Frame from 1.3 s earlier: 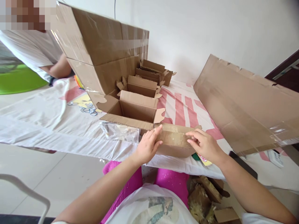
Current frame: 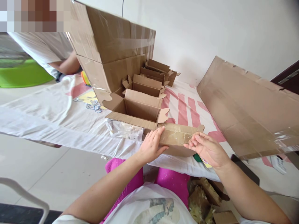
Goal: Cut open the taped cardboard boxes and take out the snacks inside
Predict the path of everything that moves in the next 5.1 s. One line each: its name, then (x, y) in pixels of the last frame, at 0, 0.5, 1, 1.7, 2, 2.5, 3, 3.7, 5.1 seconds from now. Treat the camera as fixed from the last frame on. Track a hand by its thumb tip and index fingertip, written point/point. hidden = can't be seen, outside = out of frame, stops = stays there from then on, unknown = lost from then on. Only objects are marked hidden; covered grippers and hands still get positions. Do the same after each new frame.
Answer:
strip of clear tape: (188, 137) (195, 137) (197, 136) (197, 138) (196, 138) (195, 139) (192, 141) (193, 139) (221, 120)
right hand: (196, 135)/(196, 142) (205, 130)/(203, 139) (206, 136)/(202, 133) (206, 139)/(204, 139) (205, 140)/(203, 141) (202, 140)/(199, 140) (195, 144)/(195, 147) (196, 141)/(194, 135) (220, 122)/(223, 119)

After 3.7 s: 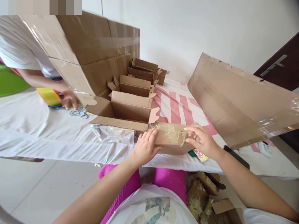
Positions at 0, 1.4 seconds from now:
strip of clear tape: (184, 136) (209, 114)
right hand: (187, 138)/(185, 132) (209, 117)/(212, 113)

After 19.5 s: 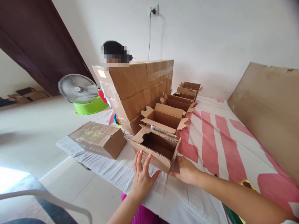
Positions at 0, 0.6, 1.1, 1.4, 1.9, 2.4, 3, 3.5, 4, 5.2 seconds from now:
small cardboard box with taped flaps: (154, 149) (152, 149) (148, 150) (152, 146) (155, 138) (157, 135) stops
yellow snack box: (248, 185) (248, 185) (248, 185) (248, 185) (248, 185) (248, 185) (248, 185) (242, 168) (210, 149) (149, 144)
left hand: (156, 168)/(150, 155) (133, 181)/(132, 163) (128, 152)/(130, 149) (158, 166)/(141, 150) (163, 151)/(147, 139) (160, 150)/(151, 143) (214, 185)/(213, 178) (236, 181)/(227, 161) (198, 174)/(189, 153) (146, 151)/(134, 140)
right hand: (170, 173)/(171, 158) (168, 180)/(170, 165) (168, 181)/(166, 170) (168, 181)/(166, 170) (167, 181)/(167, 170) (167, 188)/(168, 173) outside (285, 220)/outside (238, 183)/(244, 165) (175, 199)/(171, 199)

